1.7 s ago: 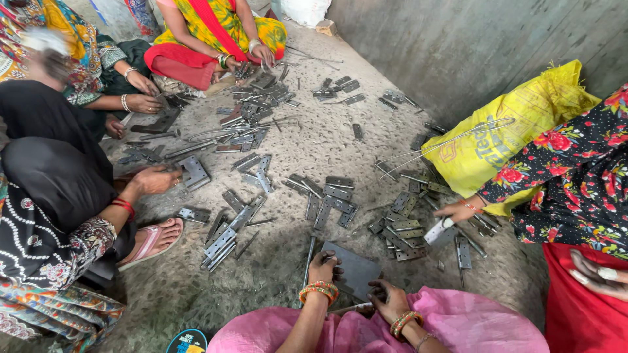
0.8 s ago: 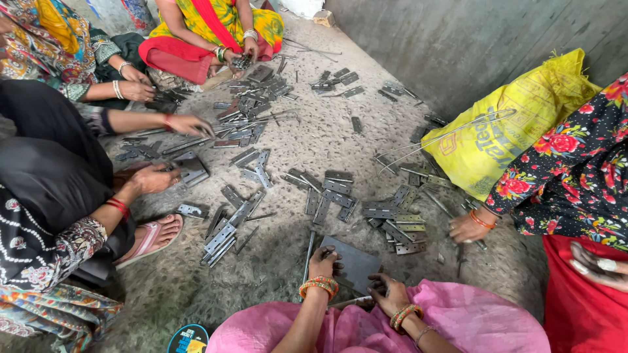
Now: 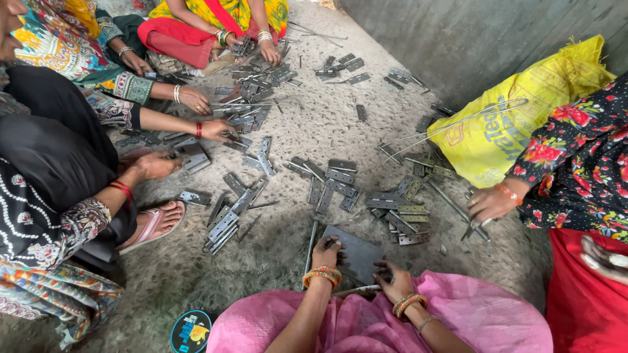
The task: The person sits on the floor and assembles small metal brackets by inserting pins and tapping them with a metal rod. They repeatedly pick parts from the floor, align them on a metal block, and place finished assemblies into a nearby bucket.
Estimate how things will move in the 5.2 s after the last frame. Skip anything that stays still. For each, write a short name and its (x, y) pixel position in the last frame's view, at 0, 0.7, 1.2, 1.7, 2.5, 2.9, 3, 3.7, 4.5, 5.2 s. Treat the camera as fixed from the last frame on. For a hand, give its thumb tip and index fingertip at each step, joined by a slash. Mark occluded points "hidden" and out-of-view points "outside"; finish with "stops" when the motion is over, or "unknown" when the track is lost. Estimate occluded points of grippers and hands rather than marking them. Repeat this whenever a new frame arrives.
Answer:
steel hinge stack: hidden hidden hidden hidden (414, 242) (342, 253) (338, 250) (344, 256) (337, 248) (340, 249)
dark steel hinge: (413, 238) (413, 238) (413, 238) (413, 238) (413, 238) (413, 238) (413, 238) (416, 240) (414, 239) (384, 251)
left hand: (339, 240)/(338, 235) (345, 237)/(344, 231) (343, 241)/(343, 236) (343, 245)/(342, 239) (350, 248)/(347, 243) (334, 240)/(334, 243) (333, 242)/(330, 241) (340, 249)/(337, 244) (335, 242)/(333, 238) (339, 241)/(337, 238)
right hand: (373, 274)/(374, 261) (379, 269)/(380, 258) (366, 272)/(367, 261) (388, 239)/(410, 220) (402, 234)/(405, 230) (349, 271)/(344, 262) (346, 275)/(341, 263) (413, 241)/(433, 239) (400, 239)/(409, 228) (384, 258)/(385, 249)

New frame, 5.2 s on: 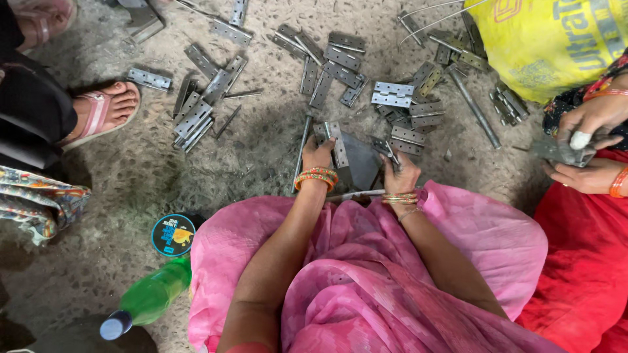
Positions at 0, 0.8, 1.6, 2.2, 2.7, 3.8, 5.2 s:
steel hinge stack: (334, 144) (336, 146) (355, 149) (359, 146) (353, 158) (336, 150) (358, 164)
dark steel hinge: (386, 151) (378, 152) (368, 156) (372, 150) hidden hidden hidden
grey steel hinge: (407, 140) (407, 140) (407, 140) (407, 140) (407, 140) (405, 143) (370, 165)
left hand: (333, 136)/(331, 131) (338, 137)/(334, 128) (360, 154)/(352, 138) (361, 160)/(351, 133) (357, 173)/(345, 156) (347, 156)/(331, 144) (347, 139)/(345, 144)
right hand: (383, 157)/(385, 147) (381, 146)/(385, 140) (368, 146)/(354, 154) (363, 147)/(358, 151) (349, 157)/(358, 152) (402, 139)/(429, 128) (368, 158)/(370, 139)

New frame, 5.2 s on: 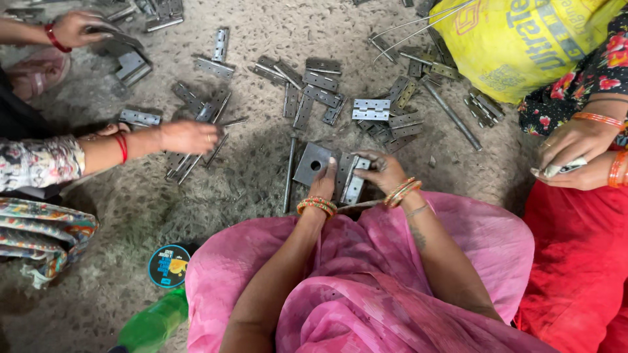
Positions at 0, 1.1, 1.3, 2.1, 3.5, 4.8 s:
steel hinge stack: (347, 179) (328, 167) (329, 167) (317, 155) (343, 175) (327, 164)
shiny open steel hinge: (371, 109) (371, 109) (369, 111) (389, 123) (349, 170) hidden
left hand: (333, 156)/(333, 162) (333, 161)/(329, 165) (335, 161)/(329, 165) (326, 151)/(323, 154) (324, 151)/(335, 165) (333, 156)/(322, 159)
right hand: (355, 173)/(355, 154) (379, 110)/(397, 105) (374, 112)/(390, 109) (379, 122)/(384, 115) (342, 164)/(341, 149) (391, 148)/(394, 142)

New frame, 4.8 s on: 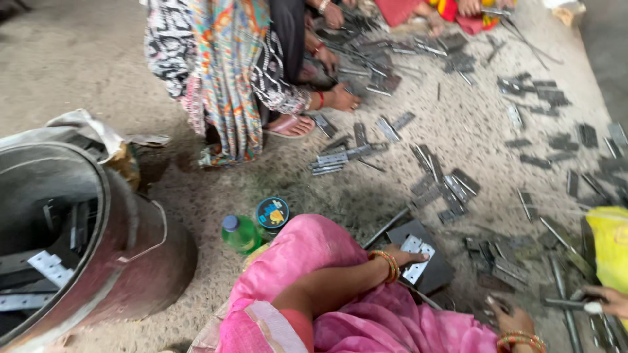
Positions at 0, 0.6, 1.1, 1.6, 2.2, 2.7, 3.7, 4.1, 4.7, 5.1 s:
steel hinge stack: (417, 258) (421, 250) (366, 224) (87, 185) hidden hidden hidden hidden hidden hidden
left hand: (429, 256)/(415, 252) (430, 247)/(425, 254) (368, 218)/(373, 225) (81, 175)/(80, 155) (11, 203)/(25, 218) (231, 166)/(217, 146) (394, 263)/(391, 263) (395, 269)/(394, 267) (384, 274)/(383, 272) (402, 285)/(403, 281)

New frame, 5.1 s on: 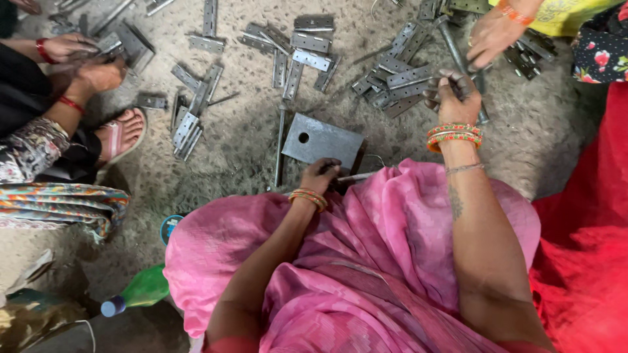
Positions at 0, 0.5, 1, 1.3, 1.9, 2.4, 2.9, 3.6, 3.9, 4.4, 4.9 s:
folded steel hinge: (326, 75) (326, 75) (330, 75) (338, 110) (320, 136) (362, 126) (357, 127) (357, 131) (357, 131) (345, 120) (301, 130)
left hand: (339, 166)/(340, 160) (343, 111)/(337, 102) (326, 83)/(318, 68) (339, 113)/(328, 107) (319, 137)/(319, 135) (355, 145)/(350, 141) (343, 143)/(344, 142) (345, 146)/(344, 144) (346, 147)/(344, 145) (336, 134)/(335, 128) (298, 139)/(293, 128)
right hand: (443, 77)/(441, 70) (426, 81)/(426, 72) (405, 88)/(404, 81) (401, 87)/(399, 80) (375, 104)/(376, 97) (358, 119)/(370, 109) (354, 128)/(352, 104) (357, 130)/(351, 111) (357, 130)/(351, 113) (364, 113)/(363, 102) (363, 116)/(361, 108)

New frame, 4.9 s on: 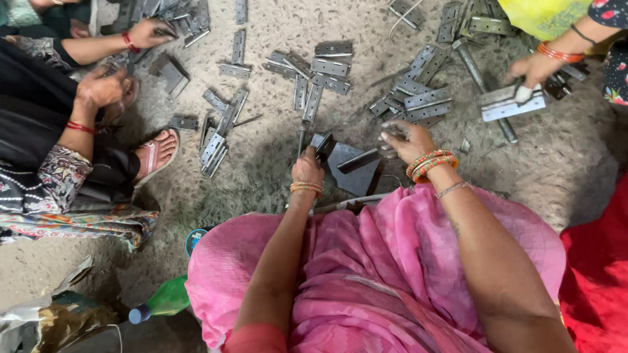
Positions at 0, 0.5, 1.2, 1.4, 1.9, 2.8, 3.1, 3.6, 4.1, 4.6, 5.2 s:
folded steel hinge: (322, 149) (370, 141) (376, 137) (377, 137) (377, 139) (362, 143) (347, 143) (359, 163) (368, 169) (372, 133) (377, 123)
perforated steel hinge: hidden hidden hidden hidden hidden hidden hidden (437, 113) (437, 113) (437, 113) (453, 105)
left hand: (320, 157)/(315, 147) (364, 159)/(364, 144) (369, 156)/(368, 140) (370, 158)/(367, 141) (372, 160)/(368, 146) (354, 150)/(362, 146) (347, 156)/(355, 152) (351, 156)/(361, 154) (357, 158)/(368, 158) (365, 139)/(364, 136) (388, 127)/(386, 113)
right hand: (383, 136)/(381, 128) (373, 147)/(375, 137) (378, 145)/(376, 137) (378, 146)/(375, 134) (379, 149)/(373, 133) (376, 141)/(372, 130) (387, 125)/(380, 118) (384, 129)/(379, 118) (386, 133)/(380, 121) (388, 134)/(385, 134) (461, 105)/(460, 96)

